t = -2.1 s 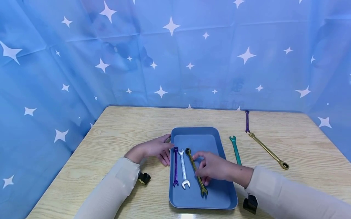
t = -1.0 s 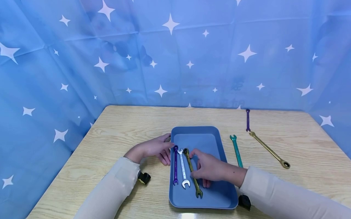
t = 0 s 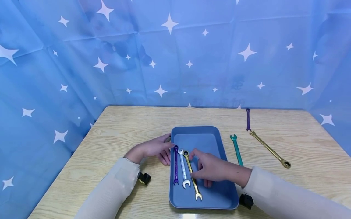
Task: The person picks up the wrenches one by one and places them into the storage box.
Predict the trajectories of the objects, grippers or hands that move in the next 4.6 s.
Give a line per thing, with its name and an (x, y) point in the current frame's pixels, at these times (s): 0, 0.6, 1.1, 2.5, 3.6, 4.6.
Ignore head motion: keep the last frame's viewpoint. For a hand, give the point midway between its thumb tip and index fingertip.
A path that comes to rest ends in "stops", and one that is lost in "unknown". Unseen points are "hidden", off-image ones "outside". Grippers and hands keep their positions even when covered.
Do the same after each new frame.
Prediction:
right hand: (194, 168) (214, 143) (241, 144) (243, 153) (244, 152) (245, 149)

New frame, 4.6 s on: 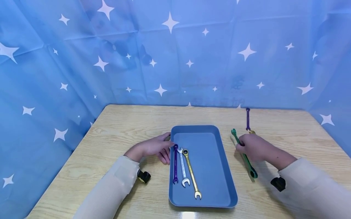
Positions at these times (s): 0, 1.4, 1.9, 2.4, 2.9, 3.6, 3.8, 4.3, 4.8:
teal wrench: (243, 153) (213, 154) (205, 157) (201, 160) (200, 162) (197, 162) stops
right hand: (245, 148) (215, 149) (208, 153) (204, 156) (202, 159) (200, 164) stops

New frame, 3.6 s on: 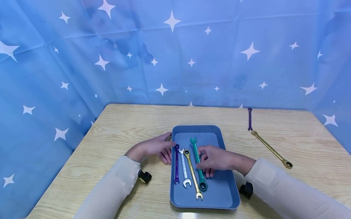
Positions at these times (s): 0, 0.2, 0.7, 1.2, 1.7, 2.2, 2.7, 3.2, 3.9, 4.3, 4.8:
right hand: (202, 165) (202, 165) (201, 166) (201, 166) (201, 167) (202, 168) (200, 164) (214, 145) (248, 139) (260, 139) (271, 147)

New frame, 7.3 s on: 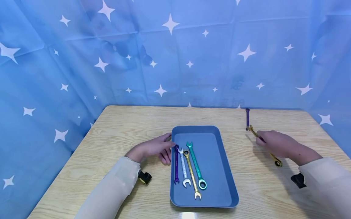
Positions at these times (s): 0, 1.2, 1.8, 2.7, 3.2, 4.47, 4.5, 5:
large gold wrench: (264, 145) (235, 149) (220, 150) (208, 153) (205, 154) (202, 158) stops
right hand: (263, 142) (234, 145) (220, 147) (208, 151) (206, 152) (204, 157) (204, 157) (205, 160)

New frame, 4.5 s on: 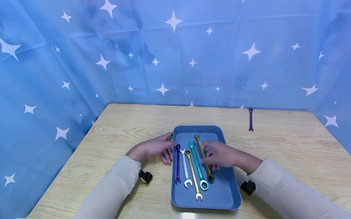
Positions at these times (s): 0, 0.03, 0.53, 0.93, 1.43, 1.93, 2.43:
right hand: (206, 158) (206, 158) (207, 161) (207, 161) (206, 162) (207, 162) (215, 141)

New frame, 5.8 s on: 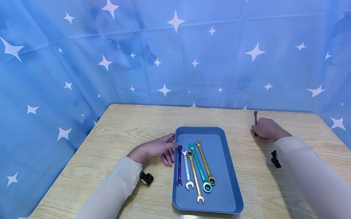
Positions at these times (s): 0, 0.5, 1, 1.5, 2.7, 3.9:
small purple wrench: (256, 123) (253, 123) (244, 128) (235, 134) (217, 152) hidden
right hand: (260, 131) (257, 130) (251, 135) (242, 144) (226, 162) unknown

